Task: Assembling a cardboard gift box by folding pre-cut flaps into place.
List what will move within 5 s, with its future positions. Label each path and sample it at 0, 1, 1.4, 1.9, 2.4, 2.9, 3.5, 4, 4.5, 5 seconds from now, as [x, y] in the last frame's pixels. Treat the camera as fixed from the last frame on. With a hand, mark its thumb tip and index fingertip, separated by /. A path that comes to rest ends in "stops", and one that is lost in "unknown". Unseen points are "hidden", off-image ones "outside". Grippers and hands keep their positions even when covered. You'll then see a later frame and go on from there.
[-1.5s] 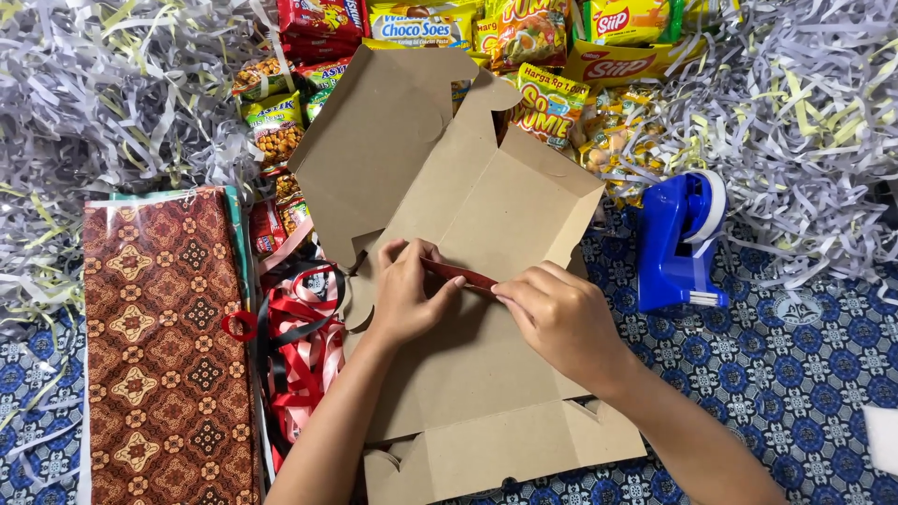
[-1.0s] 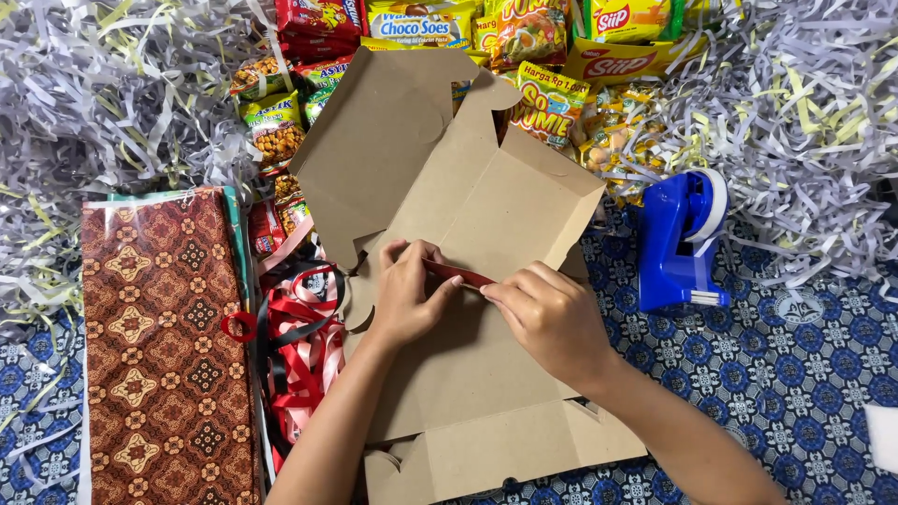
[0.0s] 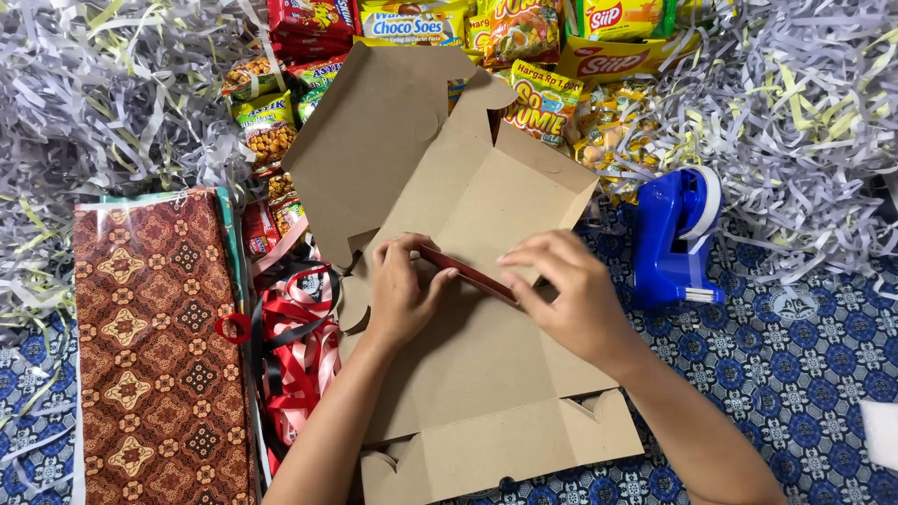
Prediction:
brown and red cardboard gift box: [452, 189] [452, 205] [453, 232] [472, 232] [477, 201] [470, 183] [459, 194] [454, 192] [455, 193] [467, 189]
left hand: [456, 271]/[427, 246] [438, 288]/[435, 258] [438, 314]/[433, 286] [429, 319]/[434, 288] [377, 261]/[361, 244] [404, 269]/[385, 218] [404, 243]/[391, 219] [422, 265]/[413, 219] [399, 262]/[388, 257] [378, 287]/[376, 283]
right hand: [505, 274]/[502, 263] [610, 219]/[602, 201] [595, 263]/[594, 248] [616, 261]/[607, 234] [644, 235]/[640, 206] [580, 240]/[581, 210] [549, 255]/[545, 198] [534, 259]/[535, 198] [539, 243]/[533, 186] [570, 249]/[563, 190]

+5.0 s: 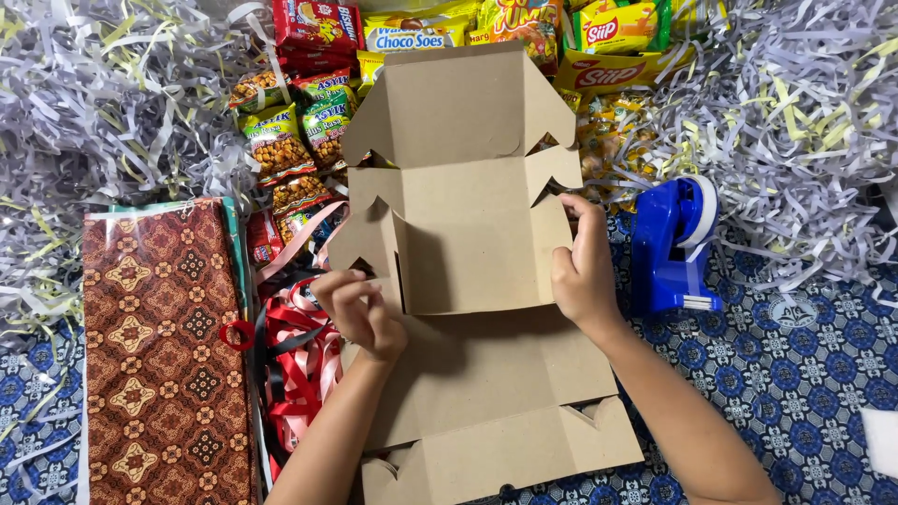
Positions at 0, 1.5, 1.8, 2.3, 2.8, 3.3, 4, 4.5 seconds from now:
brown and red cardboard gift box: [466, 196] [448, 197] [446, 197] [441, 199] [432, 192] [436, 192] [464, 169] [466, 166]
left hand: [381, 292]/[378, 288] [524, 304]/[519, 281] [519, 307]/[525, 292] [513, 298]/[512, 291] [504, 296]/[507, 287] [503, 291]/[500, 288] [475, 289]/[488, 261] [474, 261]/[469, 259]
right hand: [568, 253]/[560, 196] [551, 230]/[551, 188] [546, 230]/[539, 195] [517, 247]/[509, 241] [515, 203]/[491, 174] [517, 185]/[504, 155] [525, 215]/[516, 220] [520, 214]/[513, 216]

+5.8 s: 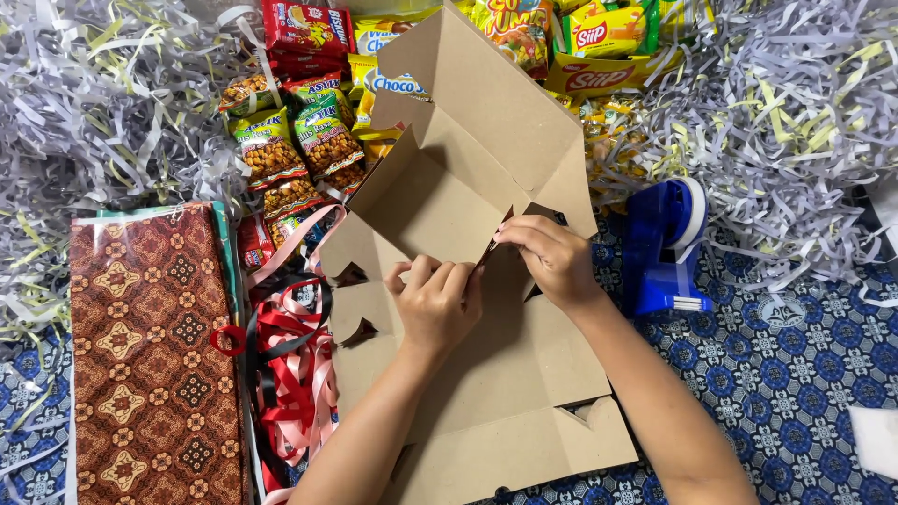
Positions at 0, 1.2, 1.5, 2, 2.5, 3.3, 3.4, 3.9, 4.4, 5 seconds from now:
left hand: [473, 262]/[469, 275] [477, 258]/[475, 260] [480, 253]/[478, 257] [481, 254]/[479, 255] [486, 257]/[481, 256] [476, 261]/[472, 275] [477, 260]/[473, 275] [478, 260]/[472, 274] [479, 259]/[473, 269] [481, 259]/[475, 261]
right hand: [510, 226]/[498, 239] [514, 230]/[487, 233] [528, 214]/[503, 218] [526, 215]/[500, 224] [527, 217]/[503, 237] [530, 239]/[501, 240] [529, 244]/[502, 243] [522, 237]/[488, 247] [528, 233]/[499, 226] [515, 237]/[490, 241]

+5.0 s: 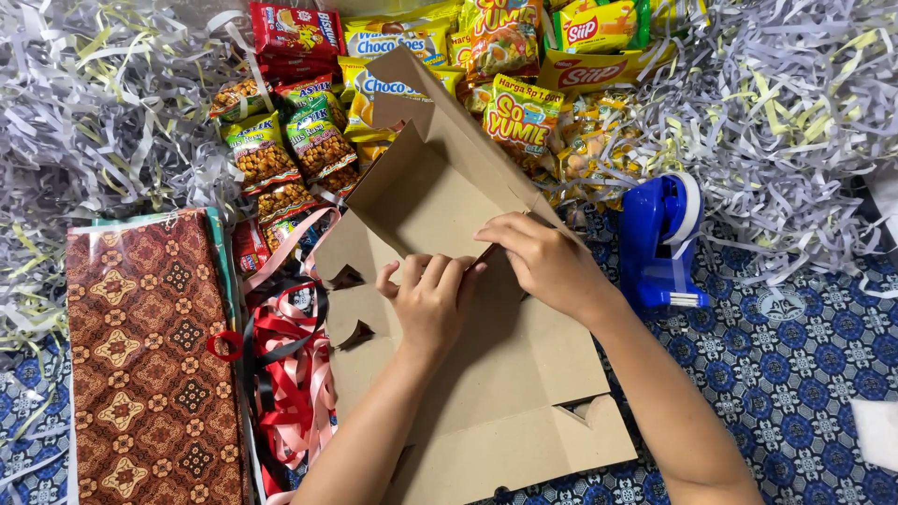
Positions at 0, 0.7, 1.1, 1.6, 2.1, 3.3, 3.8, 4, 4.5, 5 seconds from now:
brown and red cardboard gift box: [452, 180] [449, 179] [448, 180] [455, 174] [463, 166] [469, 195] [491, 225] [495, 232] [471, 231] [473, 245]
left hand: [474, 261]/[467, 263] [471, 261]/[464, 271] [468, 261]/[464, 274] [475, 262]/[463, 265] [405, 248]/[376, 216] [393, 256]/[358, 254] [448, 266]/[419, 259] [467, 278]/[434, 249] [401, 253]/[393, 254] [398, 245]/[400, 224]
right hand: [507, 239]/[482, 243] [507, 249]/[486, 252] [487, 252]/[481, 257] [512, 238]/[494, 237] [513, 233]/[516, 214] [554, 209]/[531, 192] [551, 217]/[549, 170] [549, 207]/[541, 153] [535, 229]/[523, 171] [538, 227]/[526, 171]

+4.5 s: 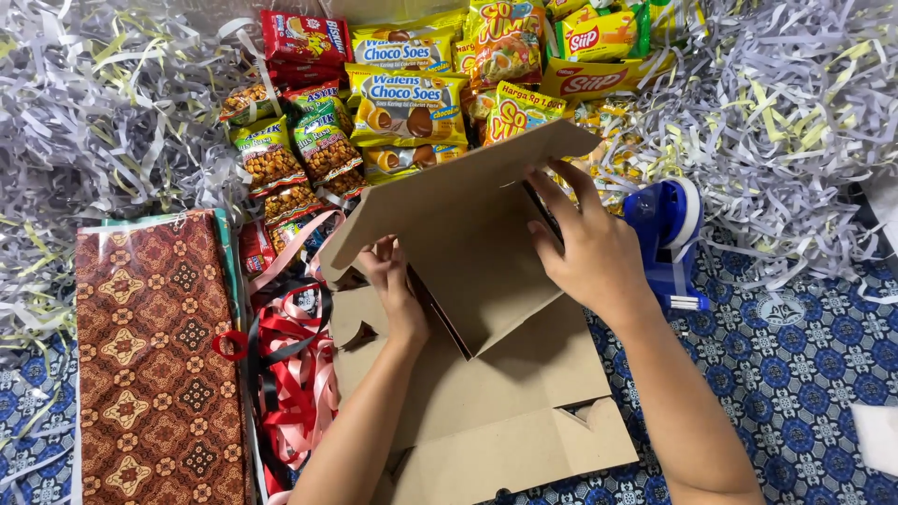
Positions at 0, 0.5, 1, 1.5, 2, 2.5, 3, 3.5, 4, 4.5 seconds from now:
brown and red cardboard gift box: [474, 231] [476, 245] [475, 246] [476, 255] stops
left hand: [406, 253]/[398, 254] [403, 245]/[404, 226] [393, 242]/[399, 264] [393, 248]/[393, 256] [397, 250]/[394, 245] [403, 251]/[402, 247] [403, 252]/[402, 259] [401, 252]/[399, 261] [401, 254]/[399, 257] [404, 253]/[403, 254]
right hand: [538, 230]/[526, 172] [541, 228]/[529, 173] [542, 247]/[530, 182] [549, 243]/[528, 207] [523, 235]/[525, 239] [512, 231]/[526, 234] [505, 225]/[524, 234] [502, 217]/[522, 229] [521, 207]/[525, 234] [500, 222]/[511, 232]

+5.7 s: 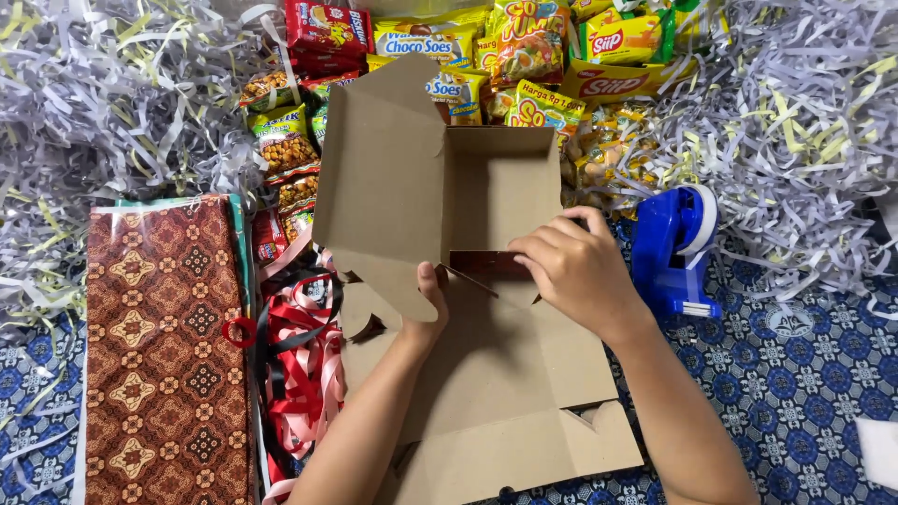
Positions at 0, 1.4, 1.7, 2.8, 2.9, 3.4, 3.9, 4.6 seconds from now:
left hand: [431, 264]/[441, 279] [472, 253]/[502, 241] [450, 255]/[479, 241] [458, 257]/[483, 244] [449, 253]/[474, 240] [456, 251]/[473, 247] [459, 256]/[476, 248] [447, 251]/[464, 247]

